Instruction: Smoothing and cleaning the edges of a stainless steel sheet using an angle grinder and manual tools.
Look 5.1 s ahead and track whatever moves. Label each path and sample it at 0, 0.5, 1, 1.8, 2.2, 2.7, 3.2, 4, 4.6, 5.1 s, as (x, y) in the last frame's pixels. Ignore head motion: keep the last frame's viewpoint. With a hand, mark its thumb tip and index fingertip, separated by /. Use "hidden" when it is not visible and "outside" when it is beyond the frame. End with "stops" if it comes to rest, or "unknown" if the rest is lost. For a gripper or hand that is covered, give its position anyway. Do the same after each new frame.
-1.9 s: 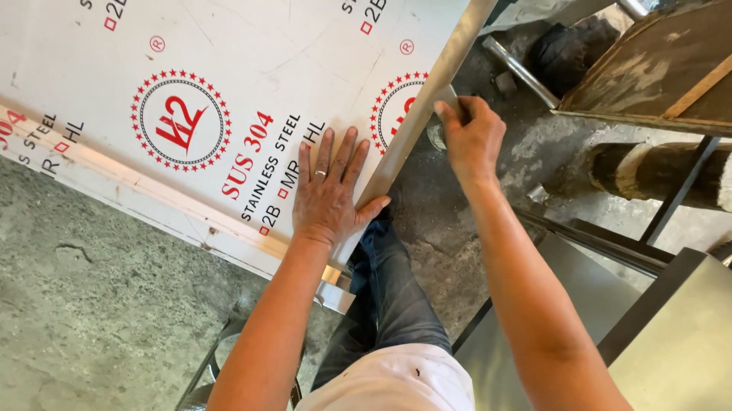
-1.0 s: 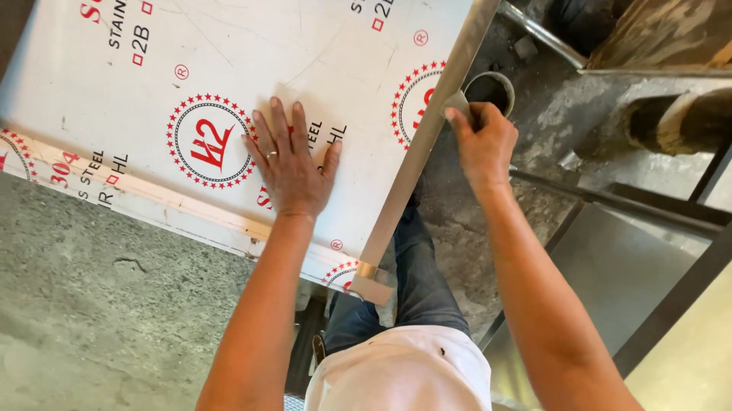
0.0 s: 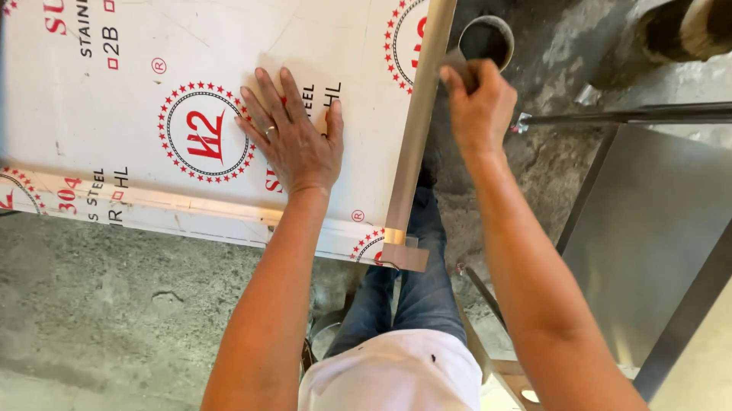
folded piece of grey sandpaper: (456, 66) (447, 117) (456, 99) (435, 165) (424, 212) (416, 232) (411, 233) (493, 249) (423, 302) (379, 274)
left hand: (336, 110)/(280, 75) (334, 114)/(280, 80) (335, 119)/(282, 86) (337, 114)/(286, 80) (339, 113)/(287, 80) (337, 114)/(284, 82) (337, 114)/(284, 84) (387, 287)/(389, 257) (356, 278)/(360, 250) (346, 293)/(348, 268)
right hand: (441, 85)/(462, 87) (437, 113)/(458, 116) (445, 108)/(460, 111) (423, 176)/(433, 174) (418, 216)/(428, 211) (405, 244)/(413, 236) (405, 240)/(413, 233) (491, 229)/(493, 234) (426, 285)/(427, 282) (379, 254)/(379, 258)

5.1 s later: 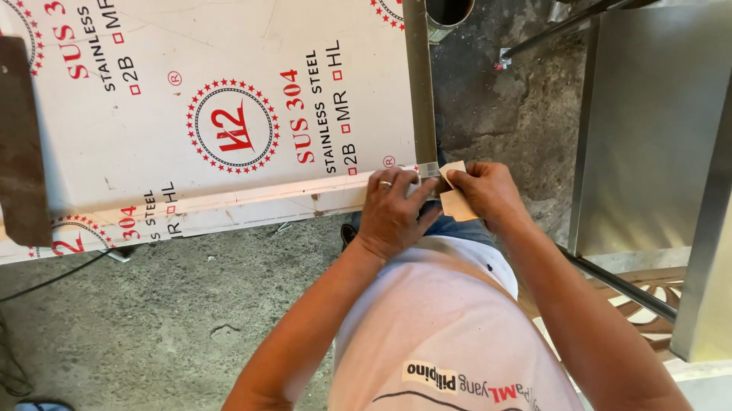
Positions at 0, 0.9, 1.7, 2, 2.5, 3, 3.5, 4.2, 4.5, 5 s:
folded piece of grey sandpaper: (456, 192) (459, 176) (460, 131) (453, 96) (449, 49) (450, 49) (443, 49) (421, 6) stops
left hand: (438, 208)/(433, 182) (440, 194)/(435, 158) (472, 170)/(454, 133) (457, 133)/(448, 96) (449, 83)/(444, 48) (446, 76)/(445, 41) (436, 80)/(445, 39) outside/(410, 17) outside/(407, 13) outside/(406, 12)
right hand: (450, 171)/(449, 179) (455, 154)/(454, 168) (452, 117)/(453, 130) (448, 78)/(448, 92) (443, 36)/(444, 53) (445, 28)/(445, 46) (451, 33)/(449, 42) (451, 2)/(435, 26) (449, 2)/(431, 26) (446, 1)/(429, 26)

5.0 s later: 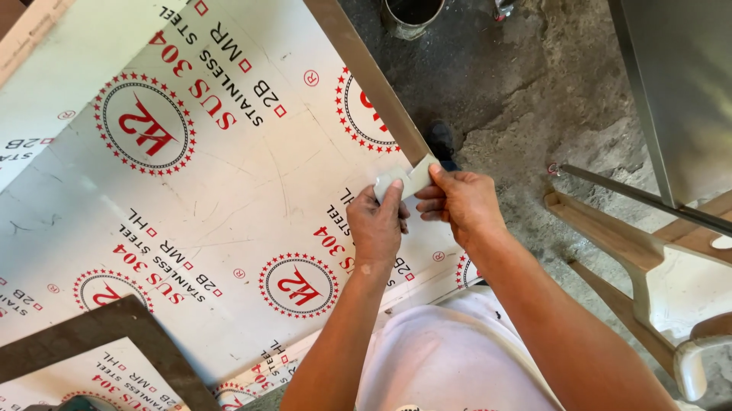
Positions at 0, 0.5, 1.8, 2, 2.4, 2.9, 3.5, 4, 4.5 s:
folded piece of grey sandpaper: (407, 179) (405, 174) (401, 158) (401, 158) (399, 147) (400, 151) (396, 140) (384, 120) (382, 114)
left hand: (397, 179)/(402, 192) (395, 180)/(401, 191) (397, 157)/(391, 165) (397, 158)/(400, 169) (396, 147)/(400, 159) (395, 146)/(400, 155) (390, 139)/(396, 147) (380, 123)/(387, 137) (377, 113)/(382, 120)
right hand: (434, 162)/(426, 180) (434, 161)/(427, 179) (424, 136)/(426, 136) (425, 136)/(427, 134) (422, 126)/(425, 123) (423, 124)/(425, 122) (417, 114)/(419, 112) (406, 96)/(409, 96) (403, 88)/(406, 88)

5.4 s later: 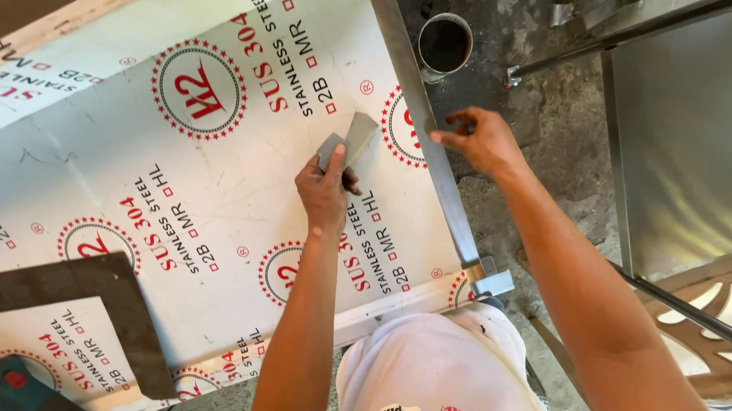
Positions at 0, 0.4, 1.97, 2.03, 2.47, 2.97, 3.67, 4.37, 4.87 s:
folded piece of grey sandpaper: (349, 140) (351, 197) (348, 406) outside outside outside outside outside outside
left hand: (339, 147)/(346, 155) (344, 203)/(351, 209) outside outside outside outside outside outside outside
right hand: (432, 140)/(452, 121) (455, 217)/(467, 194) (456, 239)/(466, 233) (454, 249)/(465, 235) (462, 214)/(477, 206) unknown

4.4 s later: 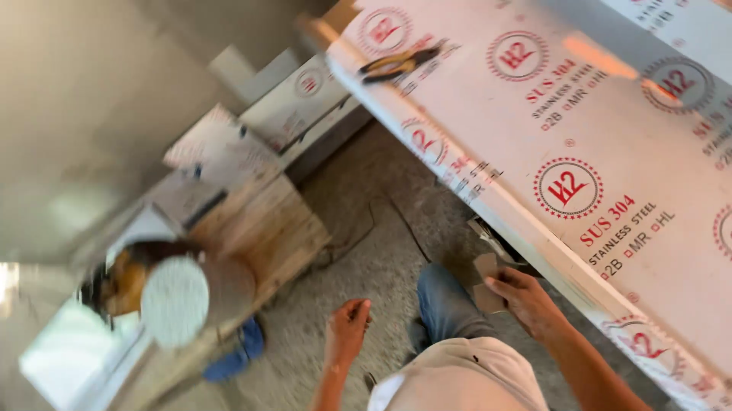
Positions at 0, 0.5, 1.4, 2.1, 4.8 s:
folded piece of grey sandpaper: (488, 283) (451, 212) (455, 75) outside (493, 248)
left hand: (373, 305)/(373, 308) (412, 287)/(414, 300) (399, 68)/(398, 78) (387, 48)/(385, 63) (578, 204)/(587, 203)
right hand: (493, 278)/(486, 274) (455, 214)/(456, 216) (451, 69)/(459, 74) outside (495, 248)/(492, 244)

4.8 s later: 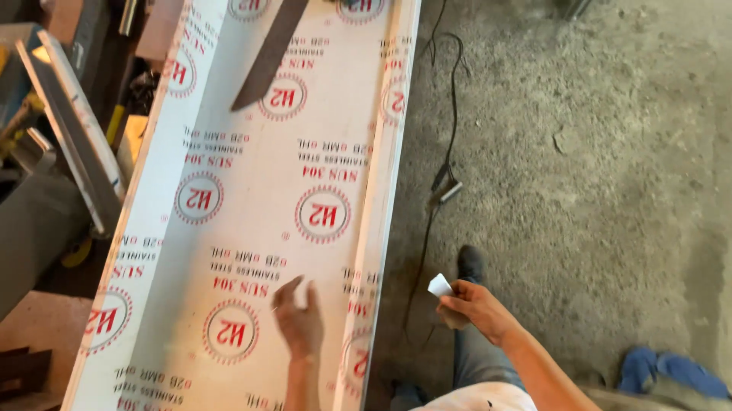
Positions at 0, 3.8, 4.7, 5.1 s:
folded piece of grey sandpaper: (444, 295) hidden hidden outside
left hand: (312, 287)/(301, 277) outside outside outside

